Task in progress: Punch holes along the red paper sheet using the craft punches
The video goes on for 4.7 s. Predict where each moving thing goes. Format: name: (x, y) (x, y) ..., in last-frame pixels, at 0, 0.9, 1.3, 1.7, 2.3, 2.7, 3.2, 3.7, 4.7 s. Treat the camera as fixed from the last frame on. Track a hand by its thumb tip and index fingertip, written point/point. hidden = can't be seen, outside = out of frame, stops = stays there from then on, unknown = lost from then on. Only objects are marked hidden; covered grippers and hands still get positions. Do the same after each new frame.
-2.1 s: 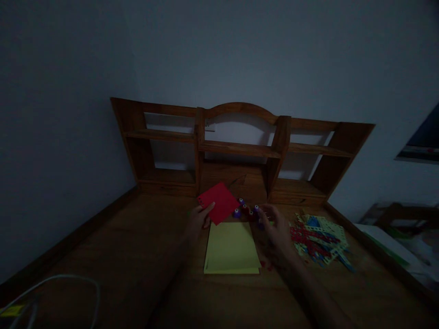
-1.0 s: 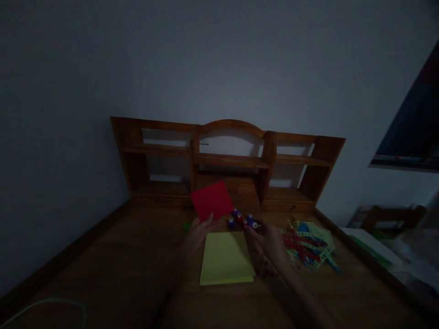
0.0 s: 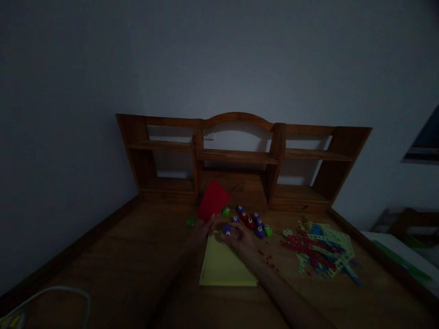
red paper sheet: (213, 200) (226, 205) (224, 205) (225, 205) (223, 204) (227, 210) (227, 212) (228, 213) (225, 216)
left hand: (216, 215)/(217, 221) (222, 222)/(219, 230) (221, 220)/(217, 229) (221, 222)/(217, 230) (221, 223)/(216, 231) (222, 225)/(218, 233) (222, 225)/(221, 239) (223, 228)/(222, 239) (225, 228)/(225, 240)
right hand: (223, 237)/(228, 228) (225, 234)/(231, 226) (224, 236)/(228, 226) (225, 236)/(228, 226) (226, 234)/(231, 225) (225, 234)/(228, 230) (229, 231)/(227, 233) stops

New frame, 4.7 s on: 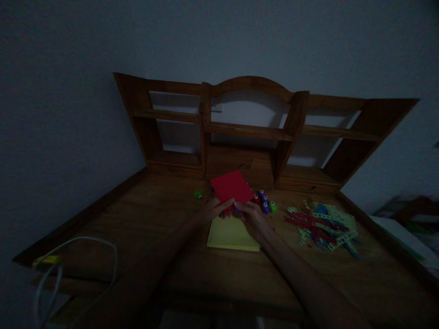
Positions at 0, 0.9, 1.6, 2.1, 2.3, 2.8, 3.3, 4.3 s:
red paper sheet: (232, 190) (232, 188) (229, 185) (225, 181) stops
purple craft punch: (236, 208) (237, 209) (236, 205) (239, 204) (240, 202) (243, 200) (244, 199) (237, 199)
left hand: (232, 201)/(231, 212) (232, 199)/(230, 211) (228, 195)/(226, 209) (225, 190)/(226, 205) (225, 191)/(226, 205) (226, 190)/(226, 205) (225, 190)/(226, 205) (224, 189)/(226, 201)
right hand: (236, 204)/(236, 205) (236, 205)/(240, 210) (237, 200)/(234, 205) (243, 195)/(237, 200) (245, 193)/(238, 199) (248, 192)/(239, 200) (248, 192)/(239, 202) (236, 202)/(236, 198)

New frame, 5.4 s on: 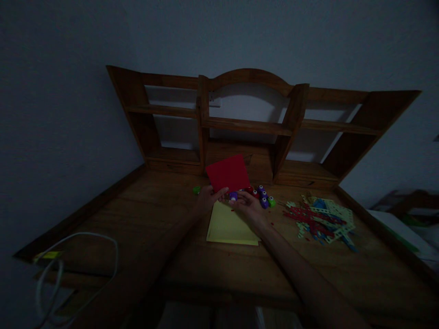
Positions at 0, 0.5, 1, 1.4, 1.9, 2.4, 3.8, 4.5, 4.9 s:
red paper sheet: (228, 175) (230, 176) (231, 178) (231, 180) (231, 182) (231, 182) (233, 185) (229, 187) (228, 186)
left hand: (227, 189)/(223, 197) (227, 189)/(222, 198) (228, 190)/(224, 199) (229, 192)/(225, 203) (228, 191)/(227, 205) (229, 193)/(228, 206) (231, 196)/(225, 208) (229, 193)/(232, 197) (230, 193)/(232, 192)
right hand: (231, 203)/(235, 194) (231, 202)/(235, 195) (233, 199)/(236, 196) (238, 195)/(237, 196) (237, 196)/(236, 200) (238, 196)/(236, 199) (237, 197)/(240, 206) (236, 198)/(244, 209) (235, 200)/(241, 207)

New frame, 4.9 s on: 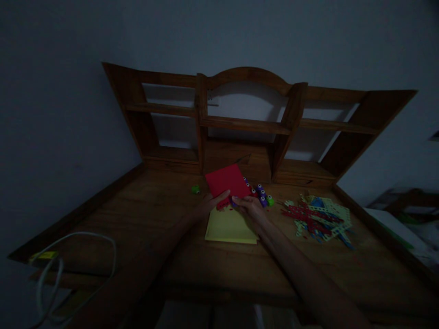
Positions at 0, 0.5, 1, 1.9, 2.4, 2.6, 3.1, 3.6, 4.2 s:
red paper sheet: (227, 185) (224, 183) (219, 177) stops
purple craft punch: (234, 202) (233, 201) (236, 197) (244, 196) (238, 207) (235, 209) (237, 196) (244, 189) (246, 190)
left hand: (228, 192)/(231, 191) (226, 189)/(227, 188) (222, 184)/(222, 186) stops
right hand: (234, 199)/(240, 206) (234, 197)/(231, 201) (240, 190)/(233, 200) (246, 188)/(238, 199) (231, 207)/(232, 210) (232, 204)/(234, 208) (233, 202)/(235, 200) (246, 187)/(244, 192) (250, 187)/(249, 190)

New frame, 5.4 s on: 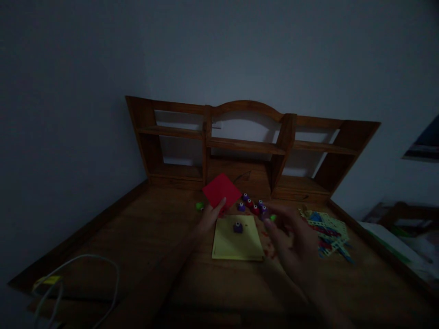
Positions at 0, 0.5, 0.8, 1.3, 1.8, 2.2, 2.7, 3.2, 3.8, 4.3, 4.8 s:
red paper sheet: (222, 193) (222, 193) (225, 192) (225, 190) (227, 191) (232, 196) (226, 190) (228, 192) (228, 190) (231, 192) (232, 193)
purple craft punch: (264, 213) (264, 213) (264, 213) (264, 213) (265, 213) (265, 213) (265, 213) (265, 214) (252, 209) (245, 212) (244, 213)
left hand: (225, 199)/(225, 199) (226, 200)/(226, 208) (227, 201)/(226, 211) (226, 201)/(225, 210) (223, 198)/(227, 212) (223, 197)/(226, 211) (228, 203)/(229, 204) (224, 196)/(228, 202) (232, 206)/(232, 211) (235, 208)/(233, 212) (235, 208)/(232, 214)

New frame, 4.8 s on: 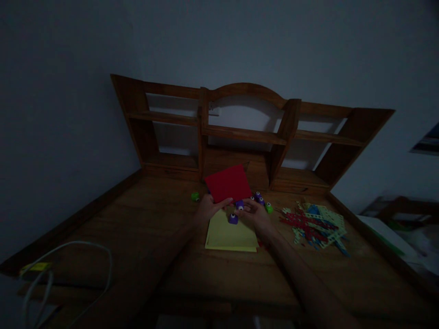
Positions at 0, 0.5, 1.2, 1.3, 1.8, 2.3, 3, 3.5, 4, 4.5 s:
red paper sheet: (228, 185) (230, 186) (232, 189) (232, 190) (232, 191) (230, 195) (225, 184) (224, 184) (217, 181) (220, 182)
left hand: (230, 200)/(227, 206) (231, 201)/(226, 207) (233, 205)/(229, 208) (232, 205)/(229, 208) (234, 206)/(231, 204) (234, 204)/(233, 199) (226, 193)/(226, 203) stops
right hand: (237, 213)/(239, 205) (237, 212)/(239, 207) (241, 206)/(240, 208) (241, 206)/(239, 208) (239, 206)/(245, 216) (239, 207)/(245, 215) (237, 209)/(235, 207) (242, 203)/(239, 202) (248, 200)/(245, 200) (250, 196)/(243, 197)

